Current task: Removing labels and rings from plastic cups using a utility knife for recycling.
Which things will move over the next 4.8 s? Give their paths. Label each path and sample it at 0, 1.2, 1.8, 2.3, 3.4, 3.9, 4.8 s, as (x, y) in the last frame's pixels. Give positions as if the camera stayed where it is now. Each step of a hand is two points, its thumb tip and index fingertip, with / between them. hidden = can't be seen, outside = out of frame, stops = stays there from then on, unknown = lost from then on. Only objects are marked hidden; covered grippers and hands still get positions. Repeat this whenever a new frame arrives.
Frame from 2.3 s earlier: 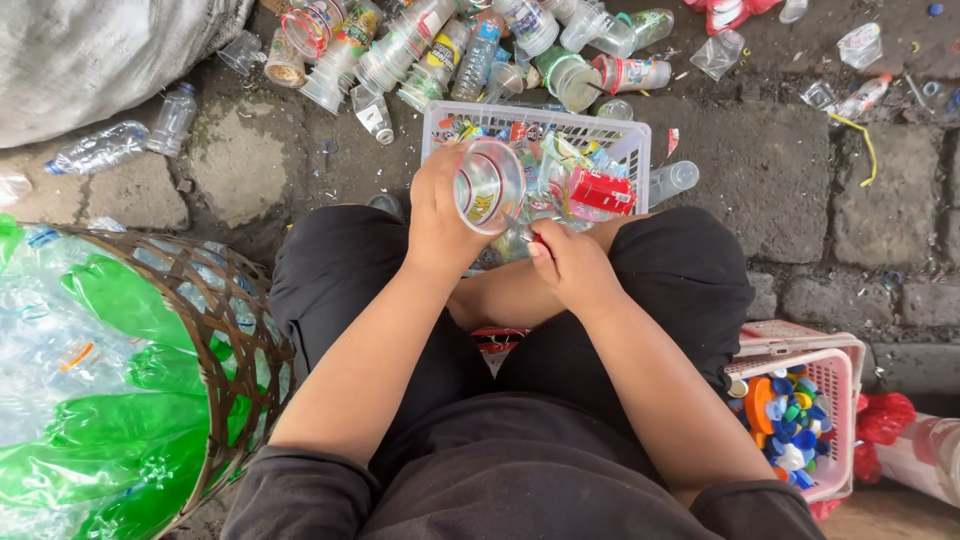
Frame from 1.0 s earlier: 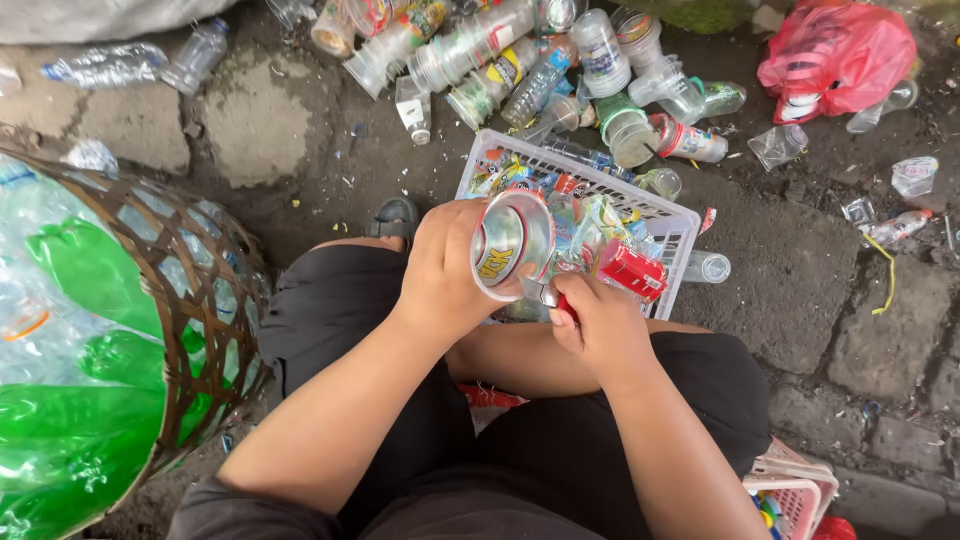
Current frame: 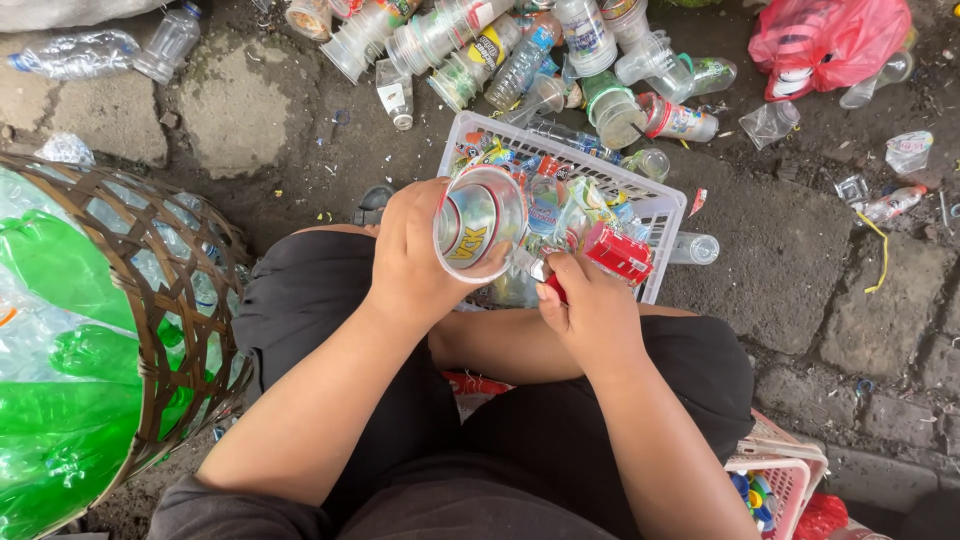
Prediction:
clear plastic cup with red stripes and yellow lettering: (480, 225) (504, 249) (505, 253) (496, 248) (496, 265) (499, 257) (518, 289)
red utility knife: (550, 280) (569, 276) (568, 278) (567, 279) (577, 294) (575, 288) (586, 244)
left hand: (501, 222)/(452, 187) (530, 250)/(479, 208) (533, 259)/(483, 216) (530, 271)/(477, 208) (522, 312)/(490, 210) (505, 313)/(494, 213) (491, 233)/(532, 237)
right hand: (539, 290)/(546, 267) (564, 288)/(564, 260) (556, 291)/(563, 262) (556, 293)/(562, 262) (570, 310)/(566, 280) (577, 297)/(567, 272) (598, 228)/(611, 204)

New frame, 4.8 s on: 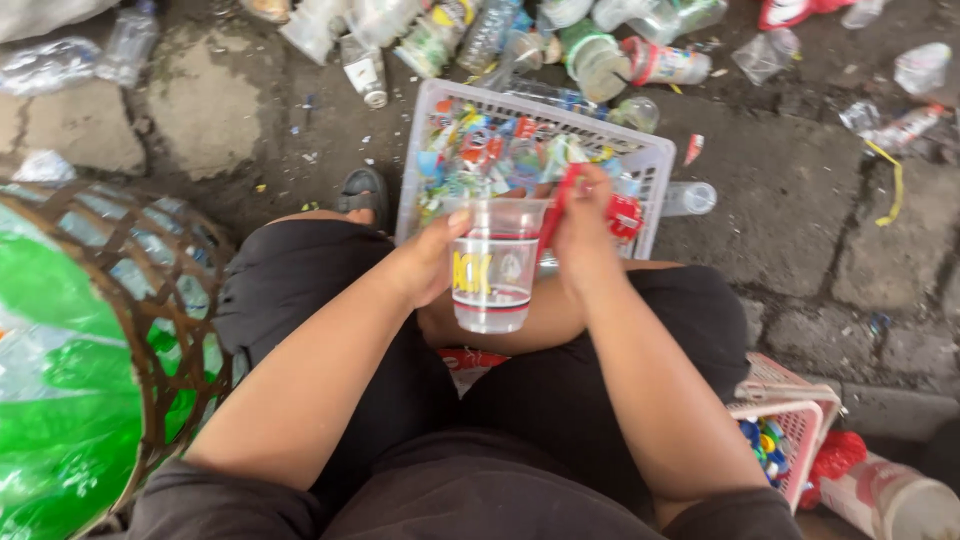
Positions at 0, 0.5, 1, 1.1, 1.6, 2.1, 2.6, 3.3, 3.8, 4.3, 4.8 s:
clear plastic cup with red stripes and yellow lettering: (494, 264) (495, 245) (479, 206) (507, 187) (816, 155) (698, 201) (677, 219) (694, 261) stops
red utility knife: (557, 210) (486, 199) (446, 160) (455, 154) (453, 180) (460, 187) (468, 186) (466, 189) (441, 208) (431, 220) (412, 138)
clear iced tea cup with yellow rim: (634, 116) (634, 116) (634, 116) (634, 116) (634, 116) (634, 116) (634, 116) (634, 116) (634, 116) (612, 102) (560, 21)
left hand: (456, 210)/(502, 209) (435, 189)/(483, 202) (397, 177)/(471, 181) (403, 188)/(483, 193) (426, 173)/(471, 187) (447, 180)/(475, 198) (466, 190)/(485, 201) (470, 195)/(489, 202) (445, 223)/(469, 222) (433, 234)/(457, 236) (458, 180)/(446, 157)
right hand: (567, 192)/(577, 167) (516, 219)/(504, 192) (461, 277)/(471, 228) (484, 255)/(507, 210) (774, 236)/(824, 209) (671, 250)/(688, 247) (652, 270)/(672, 260) (699, 195)/(707, 173) (648, 142)/(639, 121) (642, 139)/(651, 126) (655, 108)/(677, 78)

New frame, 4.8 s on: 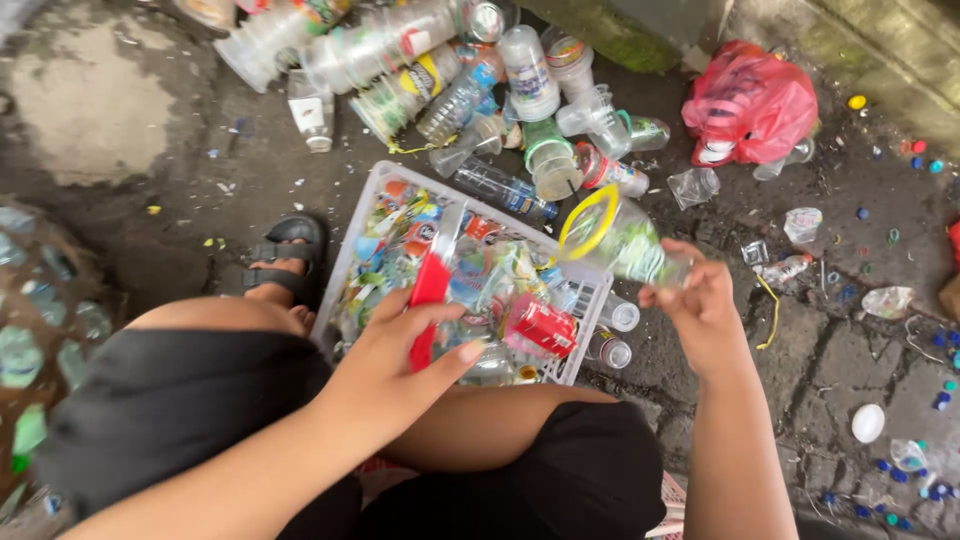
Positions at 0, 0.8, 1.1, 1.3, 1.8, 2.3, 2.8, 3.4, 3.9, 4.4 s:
red utility knife: (430, 293) (495, 324) (500, 324) (495, 326) (503, 333) (514, 332) (493, 299) (510, 323) (509, 320) (488, 311)
clear iced tea cup with yellow rim: (619, 240) outside (586, 505) (588, 512) outside (582, 512) (552, 495) (550, 496) (588, 449) (578, 454)
yellow-edged plastic lid film: (588, 222) (510, 378) (513, 378) (508, 383) (513, 392) (526, 403) (482, 387) (489, 401) (529, 336) (521, 329)
left hand: (472, 360)/(459, 316) (522, 425)/(517, 325) (523, 442)/(521, 340) (525, 447)/(518, 348) (531, 448)/(526, 353) (516, 406)/(536, 359) (493, 350)/(491, 339) (498, 360)/(495, 360) (548, 401)/(529, 355) (535, 372)/(513, 362)
right hand: (660, 298)/(688, 283) (625, 464)/(667, 454) (612, 435)/(624, 356) (618, 444)/(629, 358) (629, 445)/(644, 387) (663, 399)/(625, 372) (605, 429)/(600, 377) (626, 389)/(590, 370) (645, 364)/(617, 352) (643, 371)/(611, 351)

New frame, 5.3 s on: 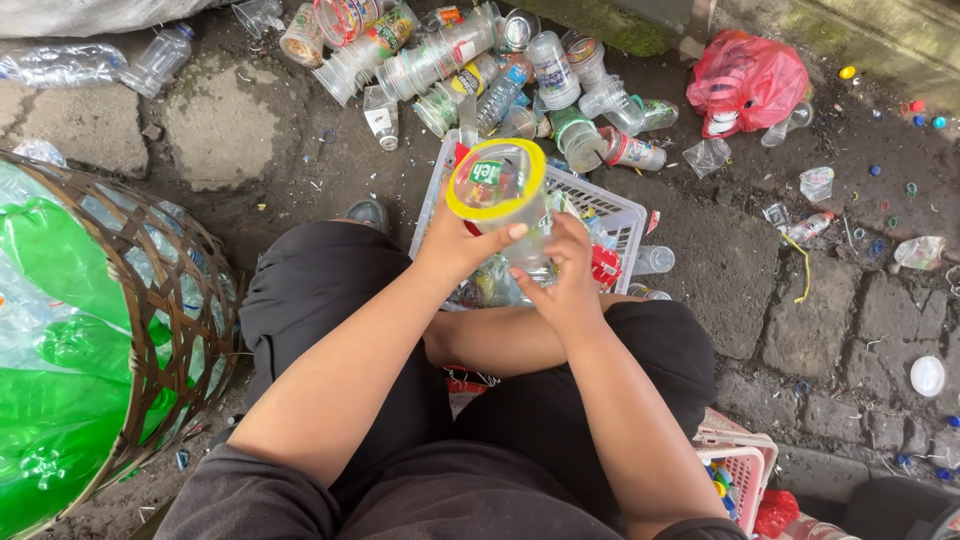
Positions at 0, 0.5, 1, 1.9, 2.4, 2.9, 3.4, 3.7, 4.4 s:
red utility knife: (463, 162) (542, 230) (555, 239) (568, 232) (541, 287) (563, 246) (541, 259) (537, 263) (536, 269)
clear iced tea cup with yellow rim: (510, 207) (543, 288) (539, 306) (489, 203) (487, 214) (487, 204) (470, 187) stops
yellow-edged plastic lid film: (495, 180) (549, 272) (555, 281) (502, 198) (513, 216) (513, 216) (505, 197) stops
left hand: (531, 224)/(485, 171) (537, 329)/(554, 249) (520, 322)/(554, 284) (513, 243)/(478, 171) (507, 240)/(503, 176) (517, 224)/(505, 174) (502, 199)/(492, 156) (506, 205)/(493, 164) (495, 194)/(486, 155)
right hand: (513, 267)/(549, 247) (593, 229)/(557, 223) (554, 279)/(521, 232) (560, 237)/(566, 220) (546, 261)/(557, 216) (552, 259)/(563, 211) (543, 277)/(536, 235) (538, 278)/(531, 243) (535, 285)/(527, 248)

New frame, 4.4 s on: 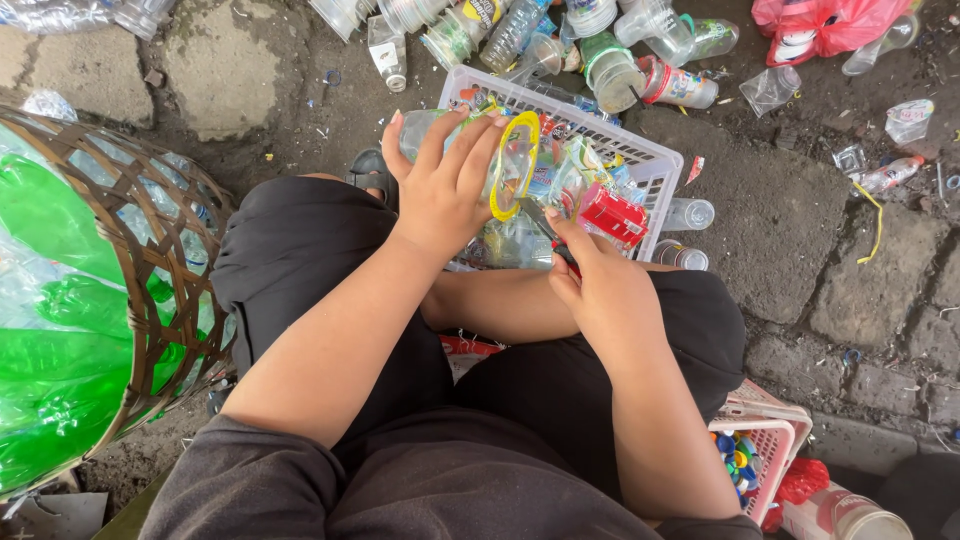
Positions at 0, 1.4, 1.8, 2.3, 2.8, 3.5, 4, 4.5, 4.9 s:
red utility knife: (558, 245) (560, 287) (549, 295) (554, 307) (560, 304) (576, 292) (594, 282) (584, 289) (582, 230)
clear iced tea cup with yellow rim: (474, 154) (470, 153) (478, 159) (477, 158) (484, 160) (497, 163) (507, 162) (524, 186) (534, 216)
yellow-edged plastic lid film: (516, 166) (517, 171) (525, 181) (524, 181) (535, 184) (542, 187) (546, 193) (543, 193) (549, 221)
left hand: (512, 160)/(500, 115) (492, 146)/(515, 125) (507, 156)/(526, 138) (512, 147)/(528, 140) (517, 153)/(536, 149) (525, 159)/(547, 152) (526, 177)/(558, 158) (519, 230)/(539, 149) (519, 256)/(538, 183)
right hand: (557, 263)/(549, 220) (554, 259)/(537, 228) (542, 257)/(529, 227) (543, 256)/(526, 235) (554, 248)/(526, 233) (569, 226)/(553, 262) (590, 231)/(563, 255) (573, 258)/(550, 234) (541, 222)/(568, 202)

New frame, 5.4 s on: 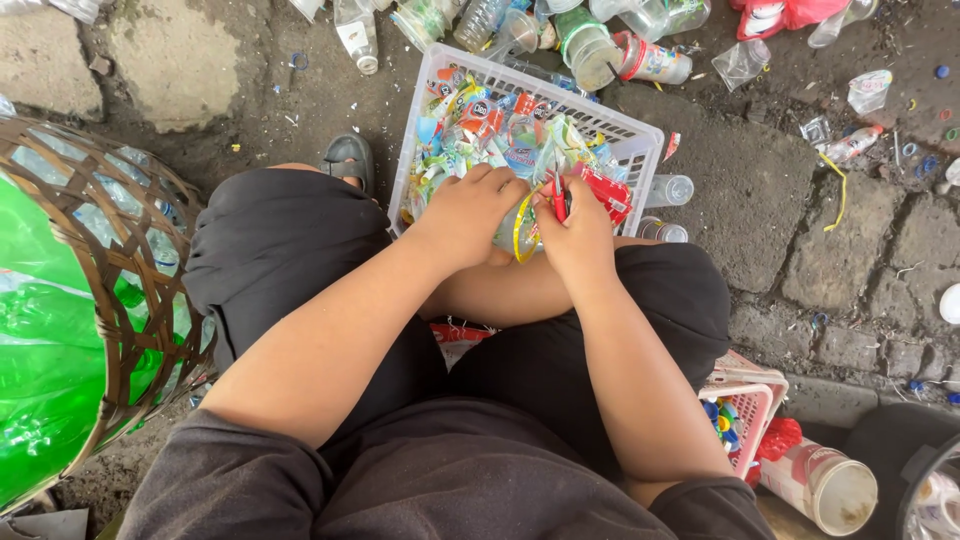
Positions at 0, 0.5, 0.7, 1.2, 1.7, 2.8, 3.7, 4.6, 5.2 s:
red utility knife: (559, 202) (589, 234) (596, 233) (578, 253) (550, 285) (598, 239) (549, 262) (600, 250) (570, 274)
clear iced tea cup with yellow rim: (510, 222) (523, 215) (524, 206) (487, 152) (438, 128) (457, 147) (496, 187) (501, 193) (520, 213)
yellow-edged plastic lid film: (530, 224) (548, 213) (569, 192) (550, 200) (515, 263) hidden hidden hidden hidden
left hand: (502, 260)/(518, 190) (513, 249)/(534, 180) (516, 239)/(533, 172) (499, 185)/(478, 119) (469, 145)/(430, 94) (456, 183)/(444, 115) (506, 224)/(500, 141) (517, 234)/(504, 142) (540, 268)/(488, 163)
right hand: (532, 197)/(542, 192) (578, 182)/(582, 188) (592, 178)/(596, 189) (556, 206)/(564, 218) (521, 271)/(524, 268) (580, 200)/(589, 178) (526, 226)/(528, 225) (611, 187)/(599, 182) (599, 208)/(575, 230)

